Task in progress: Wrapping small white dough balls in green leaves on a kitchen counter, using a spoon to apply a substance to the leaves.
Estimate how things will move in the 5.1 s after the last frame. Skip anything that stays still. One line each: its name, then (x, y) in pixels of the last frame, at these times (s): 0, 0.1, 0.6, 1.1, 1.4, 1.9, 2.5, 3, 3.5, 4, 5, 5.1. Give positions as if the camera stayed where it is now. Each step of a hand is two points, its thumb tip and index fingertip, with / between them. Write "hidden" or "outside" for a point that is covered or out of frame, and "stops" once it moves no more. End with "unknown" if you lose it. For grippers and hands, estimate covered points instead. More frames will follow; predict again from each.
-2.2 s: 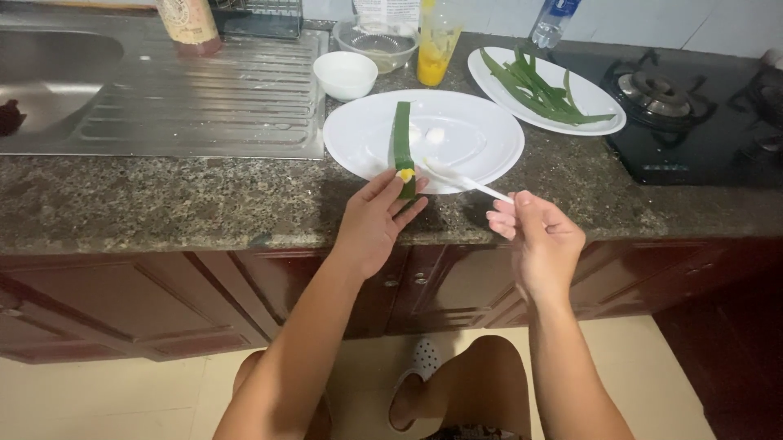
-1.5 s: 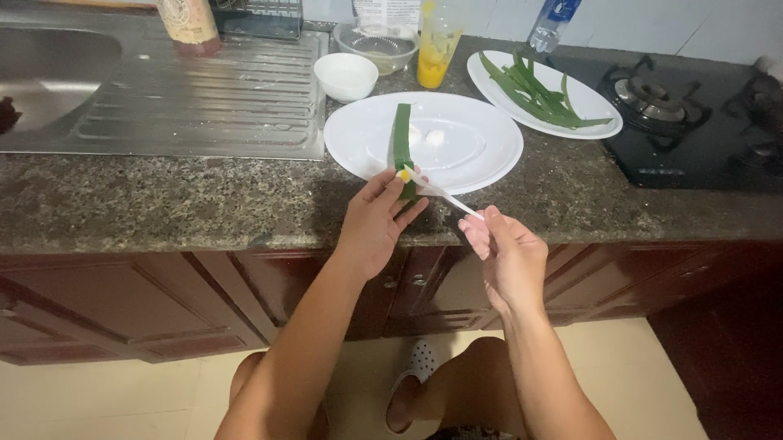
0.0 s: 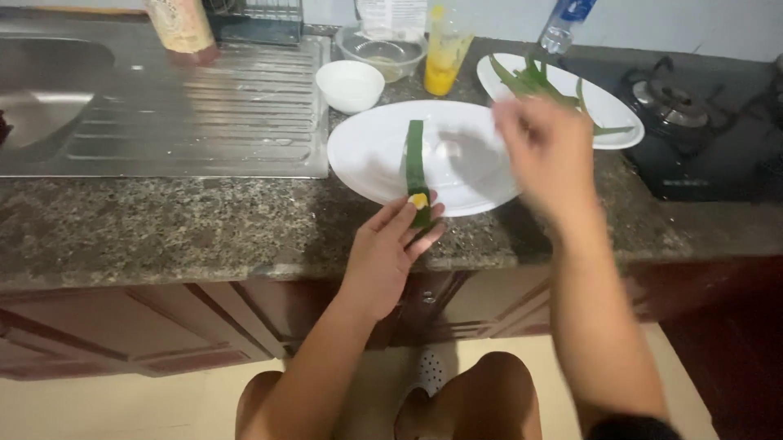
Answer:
green leaf strip with yellow-topped dough: (416, 174) (419, 178) (425, 192) (425, 188) (424, 186) (427, 185) (428, 185) (429, 186) (428, 164) (433, 106) (415, 70) (415, 72)
left hand: (413, 206)/(422, 192) (415, 210)/(426, 197) (423, 229)/(430, 214) (433, 231)/(439, 216) (437, 234)/(443, 219) (441, 234)/(451, 221) (434, 231)/(446, 228) (434, 228)/(445, 228) (413, 166)/(434, 166) (428, 116)/(431, 103) (404, 77)/(403, 65) (405, 78)/(403, 67)
right hand: (502, 110)/(496, 125) (477, 205)/(471, 204) (444, 248)/(443, 244) (459, 238)/(455, 239) (459, 230)/(458, 233) (456, 225)/(462, 227) (451, 246)/(446, 236) (456, 245)/(453, 237) (443, 200)/(440, 195) (435, 122)/(437, 119) (420, 84)/(412, 72) (420, 89)/(412, 75)

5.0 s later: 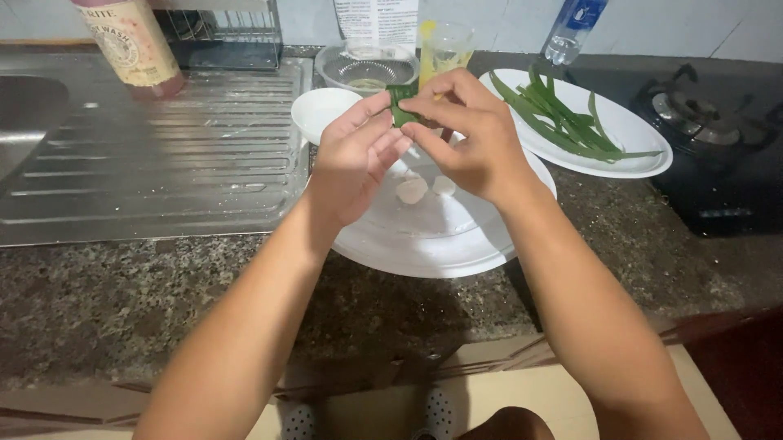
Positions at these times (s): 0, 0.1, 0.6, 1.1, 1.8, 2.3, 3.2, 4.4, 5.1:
green leaf strip with yellow-topped dough: (403, 105) (403, 107) (400, 116) (400, 117) (411, 117) (402, 119) (401, 100) (411, 102) (437, 35)
left hand: (389, 114)/(390, 95) (390, 115)/(390, 98) (387, 115)/(391, 106) (386, 118)/(394, 109) (396, 115)/(406, 107) (387, 105)/(403, 108) (383, 106)/(401, 93) (392, 118)/(405, 99) (405, 116)/(410, 106)
right hand: (410, 123)/(399, 110) (410, 129)/(399, 112) (406, 137)/(403, 128) (405, 138)/(405, 130) (409, 125)/(415, 107) (410, 130)/(411, 122) (411, 119)/(411, 113) (415, 115)/(419, 104) (418, 120)/(426, 106)

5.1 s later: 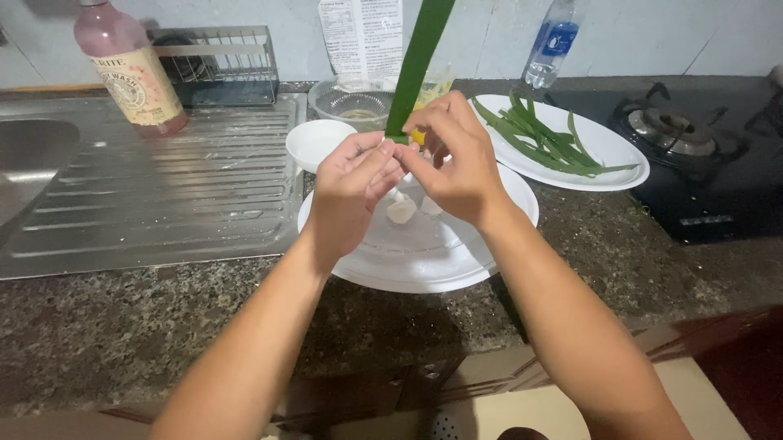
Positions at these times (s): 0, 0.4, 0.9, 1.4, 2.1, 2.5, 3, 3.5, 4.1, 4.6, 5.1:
green leaf strip with yellow-topped dough: (412, 71) (394, 76) (407, 72) (393, 73) (386, 82) (386, 84) (398, 88) (407, 127) (403, 157) (404, 174) (404, 178)
left hand: (388, 143)/(394, 134) (386, 138)/(393, 129) (391, 139)/(397, 125) (381, 139)/(394, 136) (380, 135)/(395, 136) (379, 133)/(393, 140) (394, 138)/(403, 135) (380, 169)/(371, 161) (389, 171)/(384, 134) (393, 183)/(387, 117) (401, 188)/(390, 114)
right hand: (400, 146)/(406, 133) (395, 148)/(398, 136) (398, 142)/(399, 137) (394, 144)/(397, 136) (389, 148)/(390, 134) (385, 148)/(391, 137) (391, 150)/(397, 135) (428, 158)/(457, 48) (387, 199)/(375, 140) (389, 215)/(373, 169) (388, 209)/(370, 175)

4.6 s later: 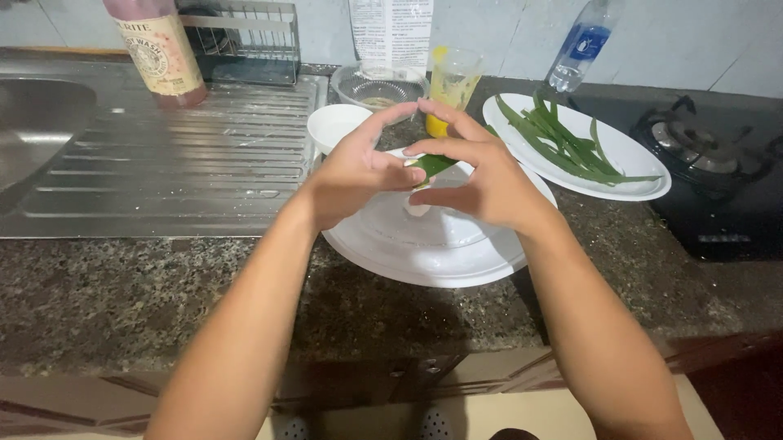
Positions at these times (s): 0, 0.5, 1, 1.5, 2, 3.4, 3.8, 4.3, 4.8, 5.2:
green leaf strip with yellow-topped dough: (432, 165) (432, 169) (436, 164) (438, 159) (436, 158) (438, 152) (439, 156) (440, 155) (436, 162) (439, 180)
left hand: (422, 173)/(418, 106) (430, 178)/(422, 102) (426, 171)/(420, 100) (430, 169)/(423, 107) (425, 164)/(416, 102) (423, 153)/(417, 112) (427, 157)/(417, 114) (424, 155)/(417, 118) (415, 156)/(405, 136) (416, 173)/(413, 157)
right hand: (412, 205)/(402, 157) (412, 200)/(399, 163) (412, 191)/(410, 164) (407, 183)/(416, 151) (408, 182)/(414, 145) (413, 179)/(417, 137) (415, 180)/(420, 144) (414, 180)/(420, 146) (452, 299)/(434, 228) (433, 303)/(420, 275)

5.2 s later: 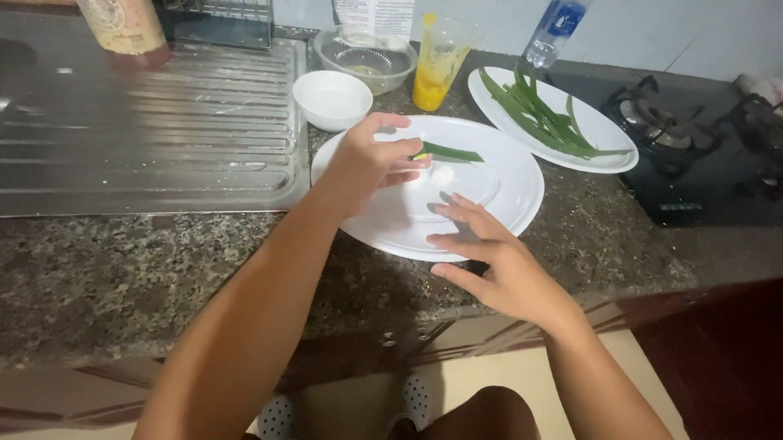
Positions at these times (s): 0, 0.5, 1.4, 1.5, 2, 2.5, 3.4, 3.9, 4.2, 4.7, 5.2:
green leaf strip with yellow-topped dough: (440, 152) (432, 159) (440, 147) (440, 146) (449, 137) (445, 161) (462, 168) (465, 172) (465, 173) (455, 169) (448, 180)
left hand: (419, 144)/(413, 128) (429, 147)/(427, 136) (425, 140)/(434, 137) (419, 135)/(427, 130) (427, 137)/(423, 133) (439, 158)/(427, 131) (447, 165)/(442, 128) (444, 167)/(439, 136) (445, 166)/(444, 136) (442, 158)/(434, 131) (443, 151)/(412, 138)
right hand: (438, 273)/(424, 246) (429, 210)/(429, 152) (426, 200)/(425, 148) (429, 197)/(435, 142) (429, 266)/(415, 236) (455, 222)/(445, 203) (434, 183)/(443, 146) (437, 178)/(447, 155) (433, 180)/(441, 151) (441, 189)/(450, 137) (451, 179)/(433, 162)

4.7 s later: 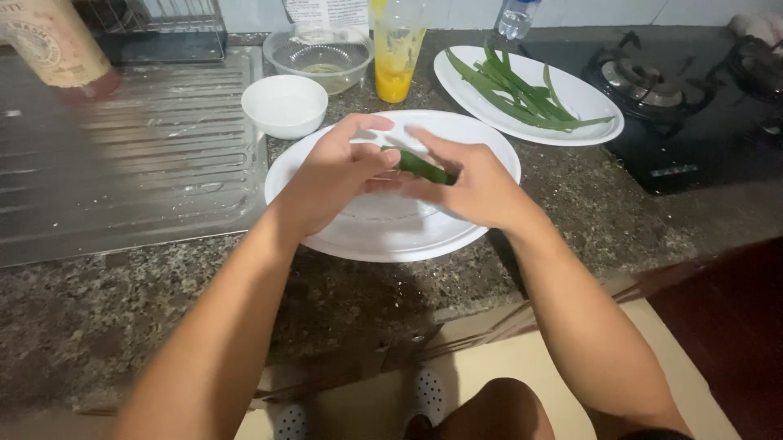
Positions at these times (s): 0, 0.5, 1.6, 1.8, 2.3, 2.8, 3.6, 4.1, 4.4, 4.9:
left hand: (397, 156)/(391, 127) (397, 149)/(367, 137) (391, 158)/(389, 140) (395, 151)/(396, 148) (400, 158)/(399, 149) (412, 157)/(408, 161) (402, 162)/(403, 156) (396, 156)/(420, 169) (399, 140)/(410, 149) (407, 172)/(405, 161)
right hand: (402, 189)/(407, 131) (413, 176)/(394, 160) (412, 167)/(395, 164) (414, 165)/(397, 161) (413, 172)/(396, 148) (420, 175)/(413, 122) (422, 171)/(412, 126) (424, 159)/(415, 127) (425, 163)/(417, 124) (421, 166)/(418, 135)

